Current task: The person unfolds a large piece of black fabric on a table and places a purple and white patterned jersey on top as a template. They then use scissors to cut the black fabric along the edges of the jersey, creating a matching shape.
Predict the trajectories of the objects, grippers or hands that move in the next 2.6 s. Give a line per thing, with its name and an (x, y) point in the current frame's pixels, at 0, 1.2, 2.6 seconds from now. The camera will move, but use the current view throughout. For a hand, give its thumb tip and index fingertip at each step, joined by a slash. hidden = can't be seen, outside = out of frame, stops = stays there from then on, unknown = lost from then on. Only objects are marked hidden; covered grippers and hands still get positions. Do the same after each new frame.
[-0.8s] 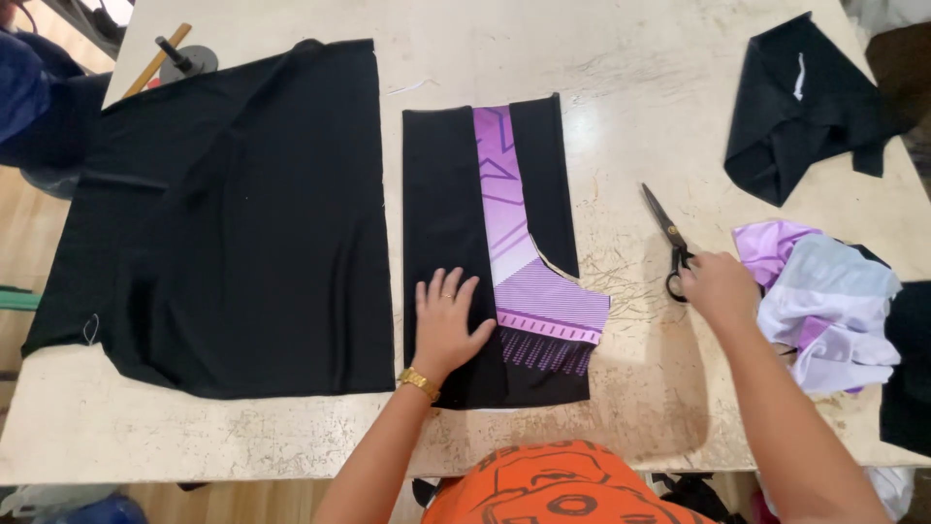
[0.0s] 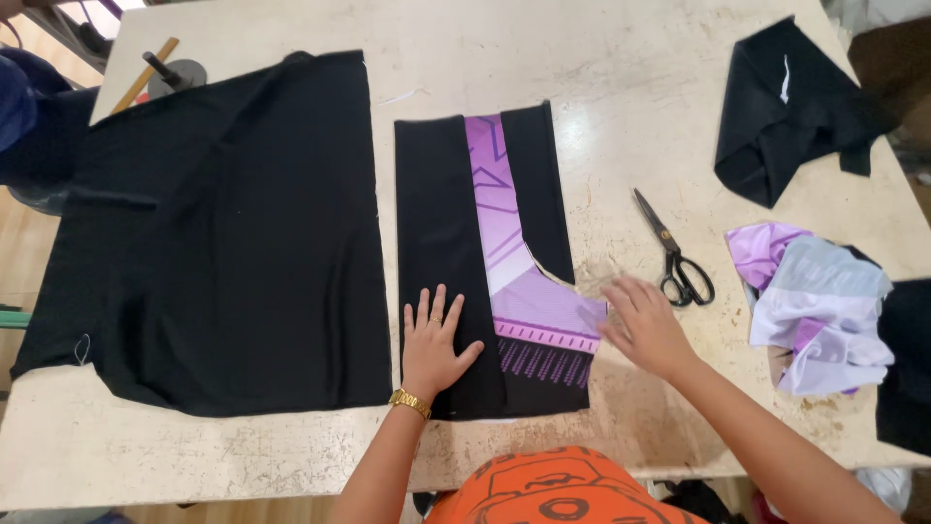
folded black fabric panel: (451, 266) (444, 240) (440, 232)
narrow black fabric offcut: (538, 189) (800, 308) (782, 304)
left hand: (483, 345)/(461, 294) (483, 308)/(458, 266) (485, 297)/(457, 257)
right hand: (599, 330)/(602, 289) (860, 358)/(855, 369) (666, 290)/(677, 271)

